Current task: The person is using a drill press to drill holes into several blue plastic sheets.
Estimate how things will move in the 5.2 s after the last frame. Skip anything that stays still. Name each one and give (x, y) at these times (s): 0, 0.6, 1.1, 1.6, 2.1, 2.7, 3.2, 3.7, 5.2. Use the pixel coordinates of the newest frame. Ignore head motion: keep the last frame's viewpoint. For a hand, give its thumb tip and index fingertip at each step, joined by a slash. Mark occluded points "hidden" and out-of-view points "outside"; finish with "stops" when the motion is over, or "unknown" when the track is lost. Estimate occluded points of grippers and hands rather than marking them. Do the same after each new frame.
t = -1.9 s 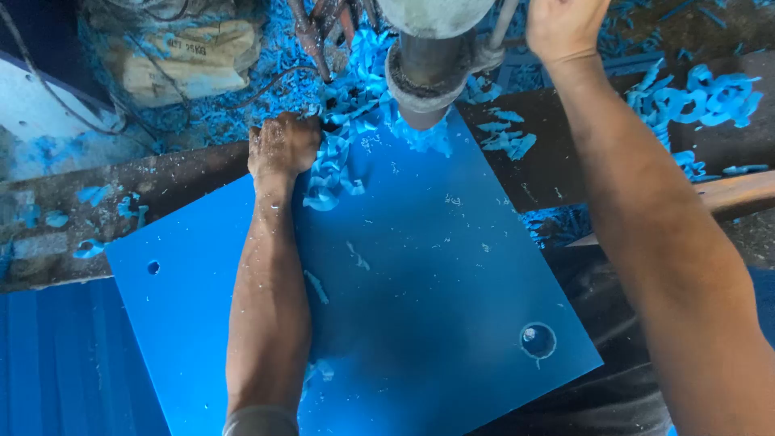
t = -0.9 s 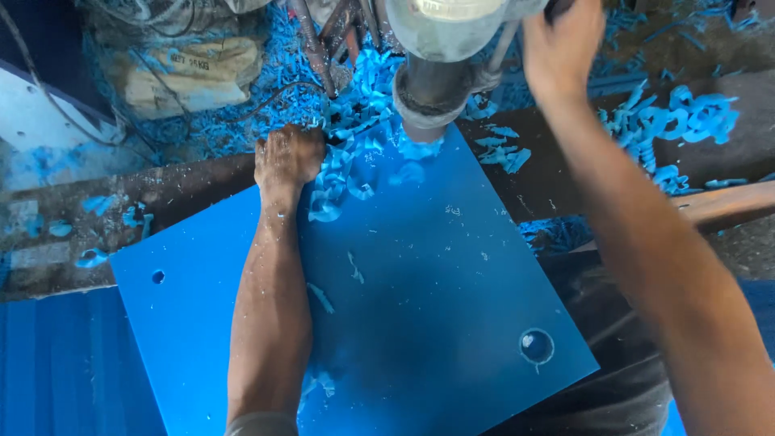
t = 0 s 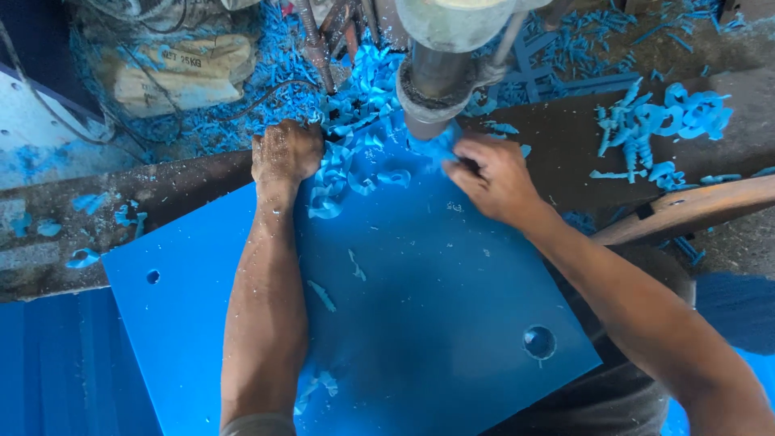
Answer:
blue plastic sheet with corner holes: (354, 303) (348, 301) (346, 296) (348, 299) (343, 301) (344, 302) (340, 300) (345, 304) (338, 299)
right hand: (449, 172)/(467, 169) (457, 166)/(473, 119) (465, 194)/(468, 190) (447, 148)/(456, 137) (521, 142)/(526, 122) (532, 149)/(534, 144) (428, 146)/(440, 136) (581, 122)/(561, 130) (485, 129)/(479, 126)

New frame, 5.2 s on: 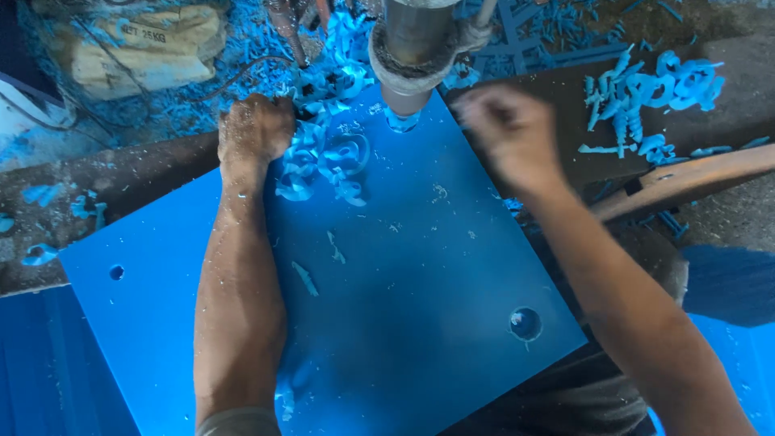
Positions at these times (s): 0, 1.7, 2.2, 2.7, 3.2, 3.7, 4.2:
metal drill press feed handle: hidden hidden hidden hidden (565, 10) outside (564, 38)
left hand: (284, 111)/(277, 115) (281, 99)/(269, 115) (286, 114)/(282, 118) (275, 104)/(263, 120) (478, 246)/(469, 216) outside unknown
right hand: (475, 109)/(469, 105) (511, 194)/(514, 176) unknown

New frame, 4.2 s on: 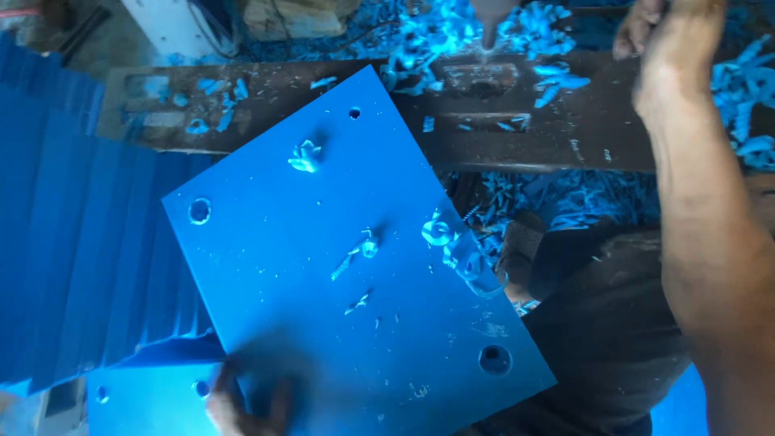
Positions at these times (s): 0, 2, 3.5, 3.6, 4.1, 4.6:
metal drill press feed handle: (660, 15) outside (774, 14) (769, 14) (767, 7) (752, 7)
right hand: outside/(658, 23) outside outside outside outside outside

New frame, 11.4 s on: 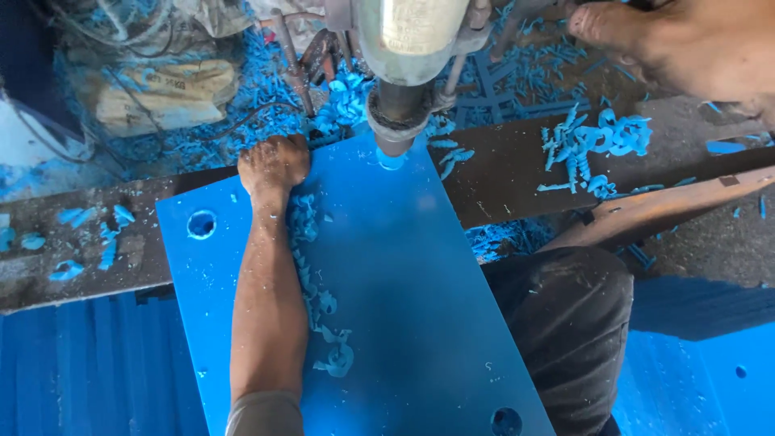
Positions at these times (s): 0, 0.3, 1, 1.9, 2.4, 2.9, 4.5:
left hand: (293, 137)/(286, 152) (293, 136)/(285, 154) (294, 137)/(287, 154) (292, 128)/(280, 147) (292, 128)/(280, 144) (292, 123)/(280, 145) (298, 116)/(282, 136)

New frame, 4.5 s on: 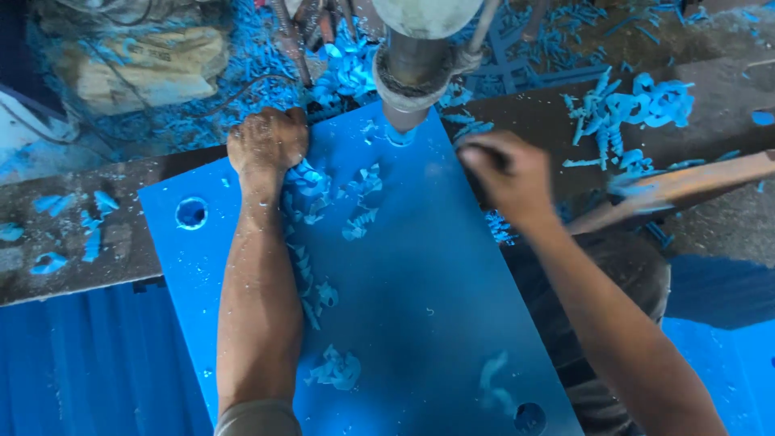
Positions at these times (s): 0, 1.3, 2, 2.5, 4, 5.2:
blue plastic sheet with corner holes: (360, 298) (357, 298) (360, 299) (360, 298) (364, 325) (343, 354)
metal drill press feed handle: (535, 18) (535, 18) (651, 30) (557, 35) outside hidden
left hand: (291, 109)/(277, 131) (291, 109)/(278, 132) (293, 127)/(287, 129) (272, 105)/(265, 107) (140, 306)/(147, 287) (181, 427)/(169, 414)
right hand: (473, 154)/(474, 147) (670, 127)/(643, 121) (576, 47)/(550, 59) (579, 17)/(538, 71) (570, 238)/(558, 230) (437, 325)/(425, 309)

